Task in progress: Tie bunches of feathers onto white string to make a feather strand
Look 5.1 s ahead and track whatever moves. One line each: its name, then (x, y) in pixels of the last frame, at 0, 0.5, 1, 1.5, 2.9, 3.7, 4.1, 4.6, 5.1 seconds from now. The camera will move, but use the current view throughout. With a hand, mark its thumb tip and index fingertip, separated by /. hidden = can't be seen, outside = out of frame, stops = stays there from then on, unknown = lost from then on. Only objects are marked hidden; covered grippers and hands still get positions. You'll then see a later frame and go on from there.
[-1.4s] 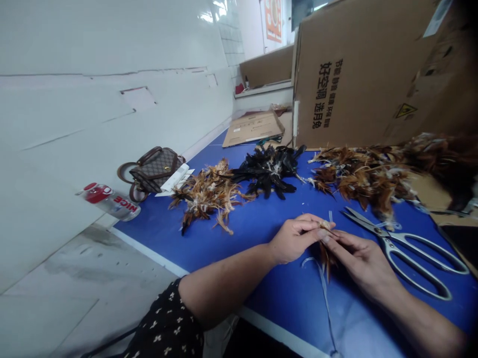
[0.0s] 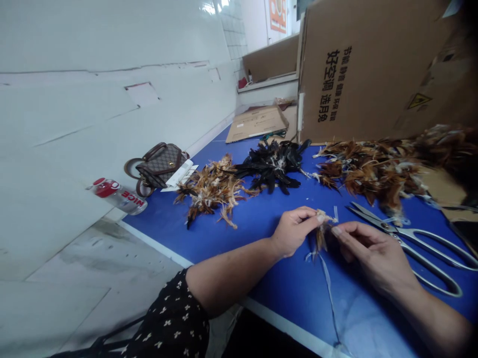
small brown feather bunch: (321, 229) (327, 229) (323, 228) (323, 231) (299, 202) (328, 221) (331, 229) (324, 223) (317, 215)
left hand: (328, 217)/(325, 222) (331, 219)/(330, 222) (328, 216)/(323, 222) (335, 224)/(331, 229) (303, 196)/(302, 202) (322, 223)/(329, 224) (327, 230)/(334, 234) (333, 222)/(325, 231) (325, 213)/(319, 220)
right hand: (332, 232)/(333, 234) (337, 229)/(336, 226) (330, 235)/(330, 239) (338, 227)/(335, 229) (336, 225)/(335, 218) (335, 232)/(333, 236) (337, 234)/(338, 237) (339, 229)/(330, 215) (356, 219)/(354, 217)

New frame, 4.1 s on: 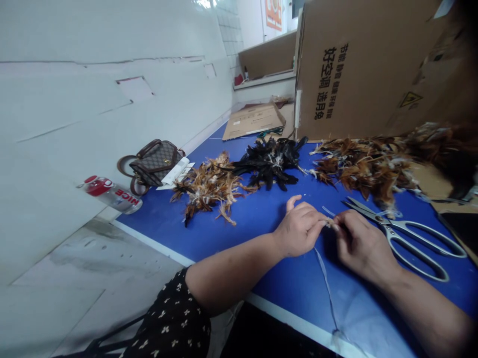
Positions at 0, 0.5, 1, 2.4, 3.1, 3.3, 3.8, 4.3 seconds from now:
small brown feather bunch: (328, 223) (322, 217) (315, 209) (337, 228) (338, 232) (335, 231) (336, 228) (325, 221)
piece of white string: (327, 281) (327, 281) (327, 281) hidden hidden (344, 205) (328, 216) (329, 219)
left hand: (325, 224)/(331, 228) (331, 215)/(323, 225) (323, 207)/(317, 214) (341, 230)/(331, 215) (343, 233)/(335, 221) (341, 231)/(332, 216) (340, 230)/(340, 216) (332, 217)/(324, 219)
right hand: (334, 227)/(335, 231) (336, 222)/(327, 209) (352, 212)/(350, 211) (337, 219)/(336, 217) (339, 219)/(343, 211) (352, 213)/(360, 207) (336, 222)/(339, 215) (328, 226)/(327, 230)

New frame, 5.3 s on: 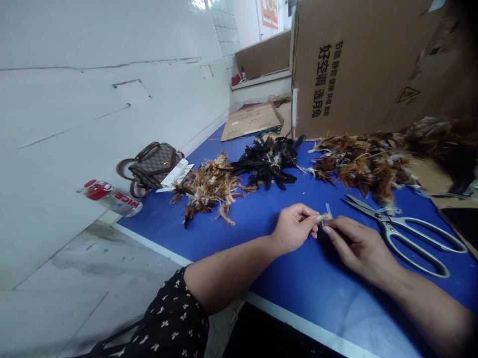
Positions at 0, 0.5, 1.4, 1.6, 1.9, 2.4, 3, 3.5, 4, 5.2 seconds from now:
small brown feather bunch: (320, 221) (320, 235) (324, 242) (322, 246) (321, 260) (319, 254) (327, 251) (326, 248) (323, 246) (316, 224)
piece of white string: (325, 218) (328, 221) (327, 227) (332, 229) (335, 232) (322, 216) (320, 215) (317, 213) (318, 213) (329, 215)
left hand: (328, 216)/(316, 218) (329, 225)/(324, 227) (334, 227)/(325, 226) (337, 233)/(324, 225) (347, 248)/(329, 240) (341, 239)/(334, 243) (336, 232)/(327, 236) (336, 239)/(321, 233) (329, 233)/(322, 232) (318, 214)/(309, 217)
right hand: (325, 231)/(320, 235) (328, 226)/(325, 230) (329, 230)/(326, 234) (337, 227)/(345, 241) (338, 223)/(343, 239) (342, 209)/(343, 205) (330, 230)/(332, 239) (331, 224)/(324, 224) (328, 226)/(328, 230) (338, 220)/(332, 219)

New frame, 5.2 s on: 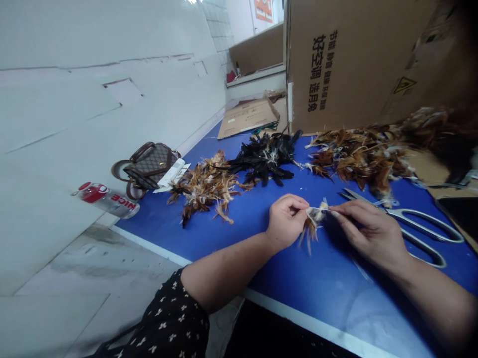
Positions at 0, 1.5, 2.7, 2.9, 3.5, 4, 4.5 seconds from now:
left hand: (316, 209)/(307, 212) (323, 208)/(314, 212) (325, 211)/(313, 210) (322, 206)/(312, 207) (322, 204)/(311, 211) (327, 212)/(314, 216) (326, 216)/(318, 218)
right hand: (335, 214)/(329, 213) (328, 219)/(322, 218) (328, 213)/(326, 216) (327, 212)/(325, 216) (332, 211)/(332, 216) (325, 220)/(320, 224) (328, 215)/(326, 220)

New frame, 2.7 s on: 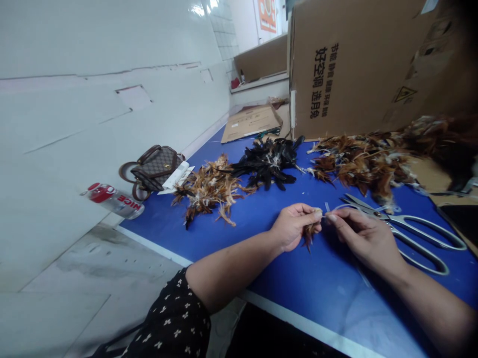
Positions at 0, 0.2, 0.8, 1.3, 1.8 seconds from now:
right hand: (329, 217)/(328, 220) (329, 216)/(327, 220) (333, 216)/(334, 221) (327, 224)/(321, 228) (330, 220)/(327, 225)

